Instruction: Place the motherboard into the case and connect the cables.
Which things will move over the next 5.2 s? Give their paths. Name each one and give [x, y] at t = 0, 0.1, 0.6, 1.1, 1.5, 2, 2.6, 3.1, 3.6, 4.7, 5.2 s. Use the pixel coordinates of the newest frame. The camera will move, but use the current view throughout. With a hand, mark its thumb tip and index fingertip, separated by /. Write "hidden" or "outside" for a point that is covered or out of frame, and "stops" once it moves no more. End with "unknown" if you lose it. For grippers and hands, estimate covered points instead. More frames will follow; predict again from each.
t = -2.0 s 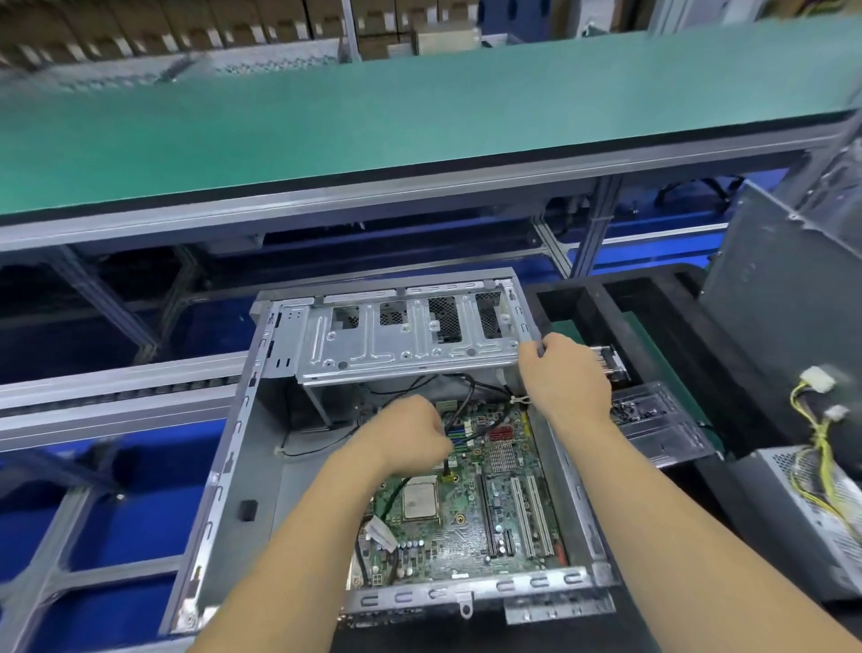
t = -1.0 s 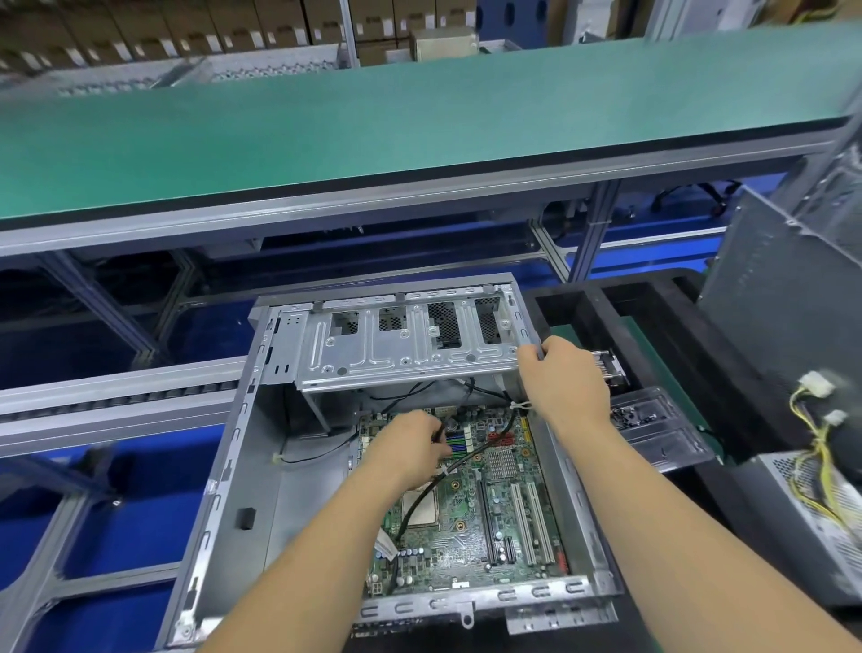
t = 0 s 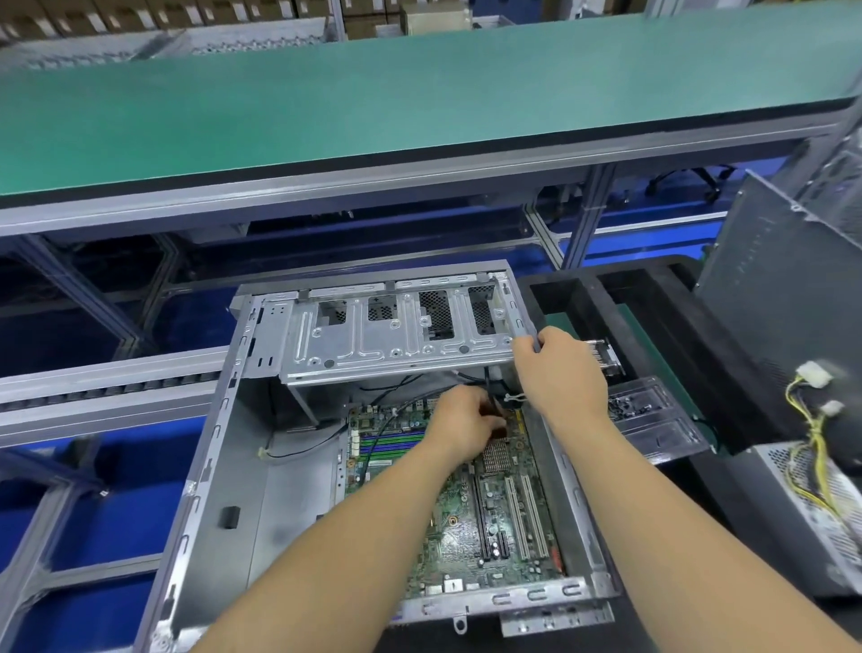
black cable with yellow connector: [488, 389] [494, 387] [496, 390] [494, 391] [497, 390] [505, 389] [509, 392] stops
long black cable with white tie: [391, 416] [397, 403] [402, 409] [397, 405] [397, 405] [406, 407] [408, 407] [404, 408] [402, 411] [422, 430] [489, 412]
left hand: [504, 421]/[501, 420] [511, 415]/[507, 416] [506, 420]/[507, 420] [511, 416]/[507, 423] [512, 407]/[506, 417] [522, 412]/[503, 421] [518, 413]/[503, 415] [521, 413]/[500, 418] [526, 416]/[508, 419] [520, 410]/[507, 411] [512, 445]/[498, 458]

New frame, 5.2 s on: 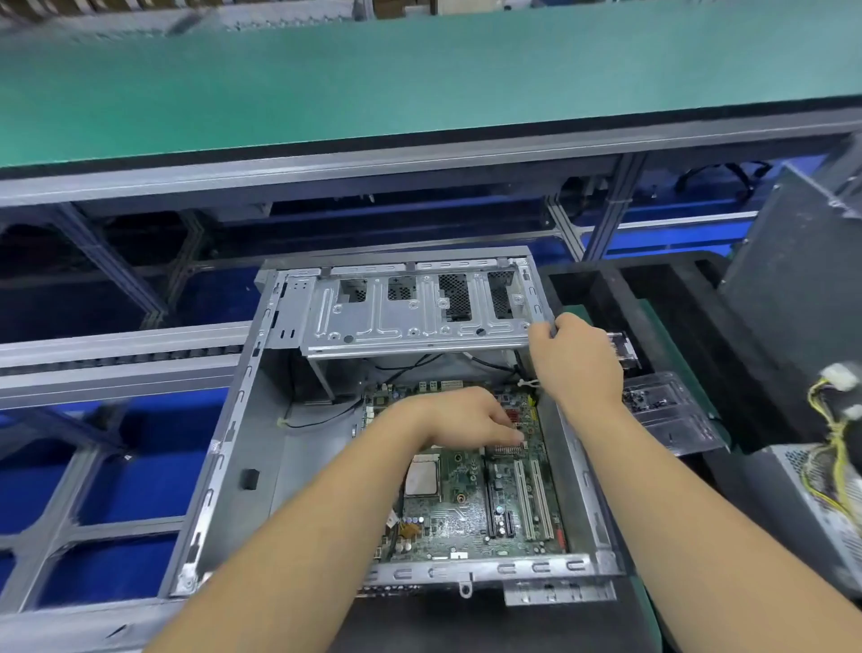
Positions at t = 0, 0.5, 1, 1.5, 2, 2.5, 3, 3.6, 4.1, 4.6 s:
long black cable with white tie: [504, 392] [459, 448] [496, 448] [510, 465] [514, 447] [518, 437] [522, 446] [525, 457] [534, 467] [536, 469]
left hand: [524, 428]/[509, 440] [453, 506]/[451, 498] [501, 549]/[524, 539] [502, 556]/[508, 550] [519, 548]/[534, 538] [554, 540]/[553, 527] [560, 518]/[556, 512] [559, 528]/[556, 523] [566, 537]/[564, 531] [560, 536]/[560, 531]

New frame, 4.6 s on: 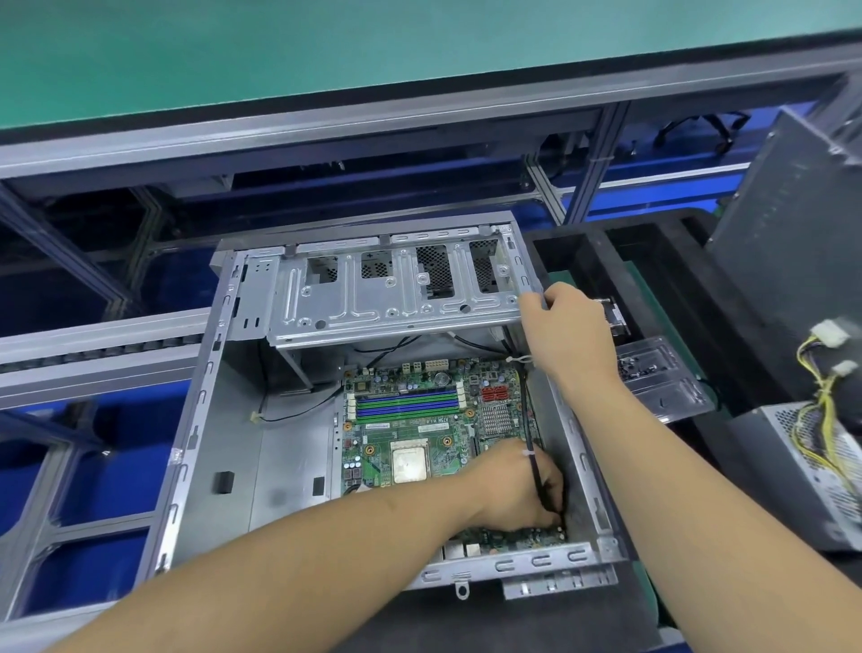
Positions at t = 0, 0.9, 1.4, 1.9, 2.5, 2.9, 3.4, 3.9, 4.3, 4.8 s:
long black cable with white tie: [529, 452] [547, 457] [525, 453] [495, 419] stops
black cable with green connector: [385, 350] [385, 350] [385, 350] [385, 350] [385, 350] [371, 351] [377, 352] [366, 362] [385, 373] [409, 354]
left hand: [555, 514]/[555, 509] [551, 508]/[548, 514] [546, 518]/[549, 483] [349, 402]/[334, 429] [345, 427]/[337, 429] [347, 433]/[346, 427] [346, 420]/[342, 421] [334, 382]/[326, 379] [373, 389]/[371, 407] [385, 409]/[367, 432]
right hand: [535, 297]/[544, 324] [537, 298]/[544, 323] [537, 300]/[547, 325] [522, 326]/[554, 288] [384, 382]/[397, 376] [377, 361]/[385, 379] [371, 339]/[372, 355] [360, 349]/[353, 359] [406, 370]/[395, 372] [427, 350]/[433, 369]

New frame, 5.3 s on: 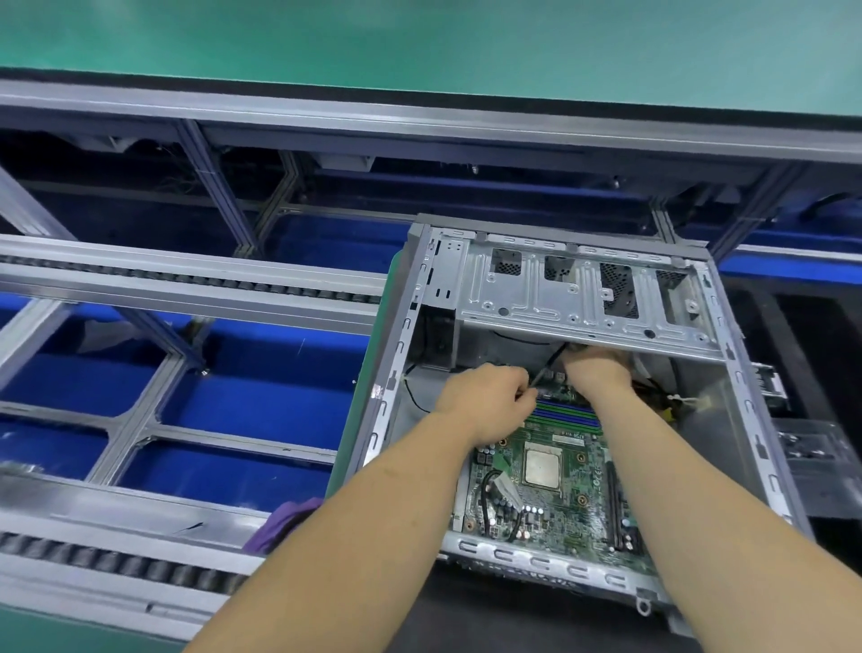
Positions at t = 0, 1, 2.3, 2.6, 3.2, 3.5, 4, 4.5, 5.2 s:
black cable with green connector: [551, 362] [547, 372] [521, 352] [518, 351] stops
left hand: [531, 386]/[508, 405] [490, 353]/[498, 355] [464, 408]/[460, 387] [472, 410]/[457, 380] [477, 417]/[460, 384] stops
right hand: [580, 348]/[569, 359] [546, 369]/[544, 382] [500, 371]/[501, 369] [502, 370]/[498, 370] [497, 371]/[498, 372] [495, 371]/[495, 371] [495, 374]/[495, 375] stops

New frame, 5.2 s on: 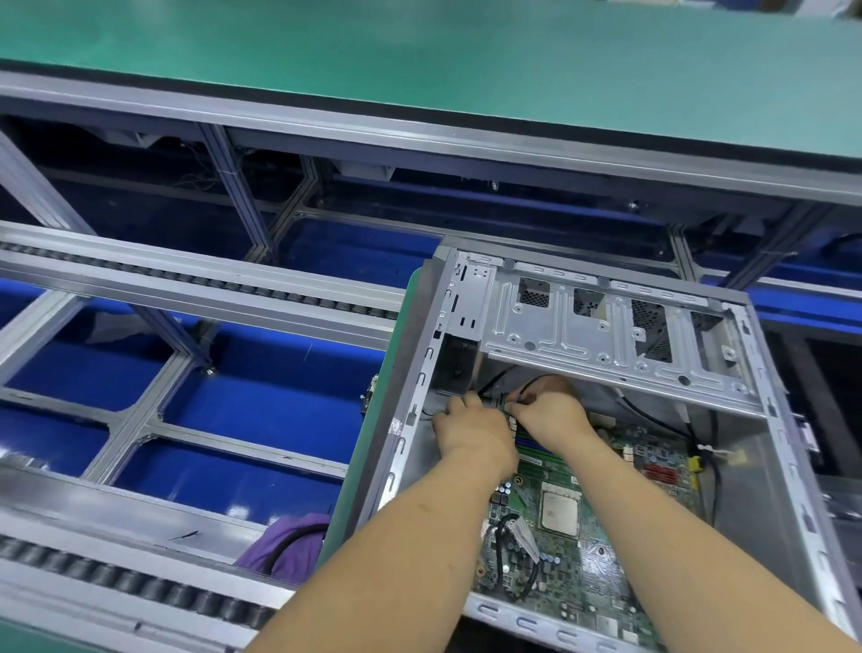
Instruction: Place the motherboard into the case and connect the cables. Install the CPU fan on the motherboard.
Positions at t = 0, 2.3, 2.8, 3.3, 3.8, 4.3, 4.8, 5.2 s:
CPU fan with heatsink: [807, 435] [807, 435] [807, 435] [807, 435] [807, 435] [808, 444] outside outside
black cable with green connector: [529, 382] [553, 383] [544, 383] stops
left hand: [493, 448]/[479, 414] [516, 436]/[540, 435] unknown
right hand: [507, 405]/[511, 410] [571, 452]/[537, 431] unknown

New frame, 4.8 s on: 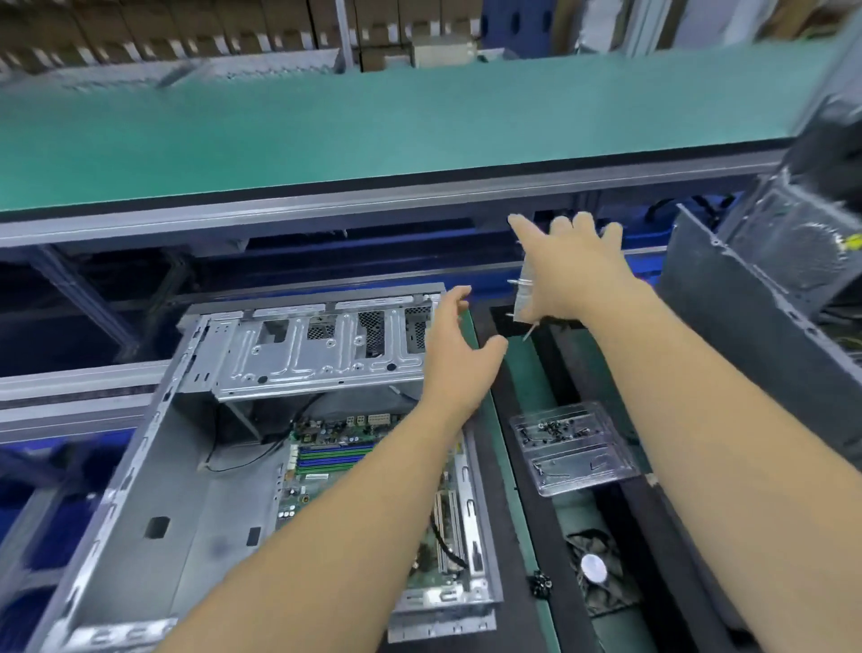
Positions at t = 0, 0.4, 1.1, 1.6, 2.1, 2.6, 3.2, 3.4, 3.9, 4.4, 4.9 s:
CPU fan with heatsink: [545, 289] [295, 440] [258, 464] [302, 499] [250, 502] [212, 489] [255, 473] [296, 473] [290, 504] [280, 512] [284, 515]
left hand: [501, 339]/[476, 290] [359, 433]/[363, 359] [282, 504]/[309, 449] [293, 518]/[278, 529] [287, 431]/[307, 452] [281, 430]/[306, 457] [275, 413]/[300, 434] [257, 464]/[258, 476] [255, 462]/[270, 460] [249, 458]/[273, 452] [276, 529]/[276, 532]
right hand: [523, 320]/[516, 224] [345, 434]/[321, 288] [304, 466]/[324, 388] [334, 534]/[329, 431] [346, 505]/[262, 457] [334, 481]/[263, 413] [286, 465]/[343, 399] [329, 502]/[334, 411] [337, 533]/[313, 444] [328, 540]/[300, 455] [328, 554]/[302, 453]

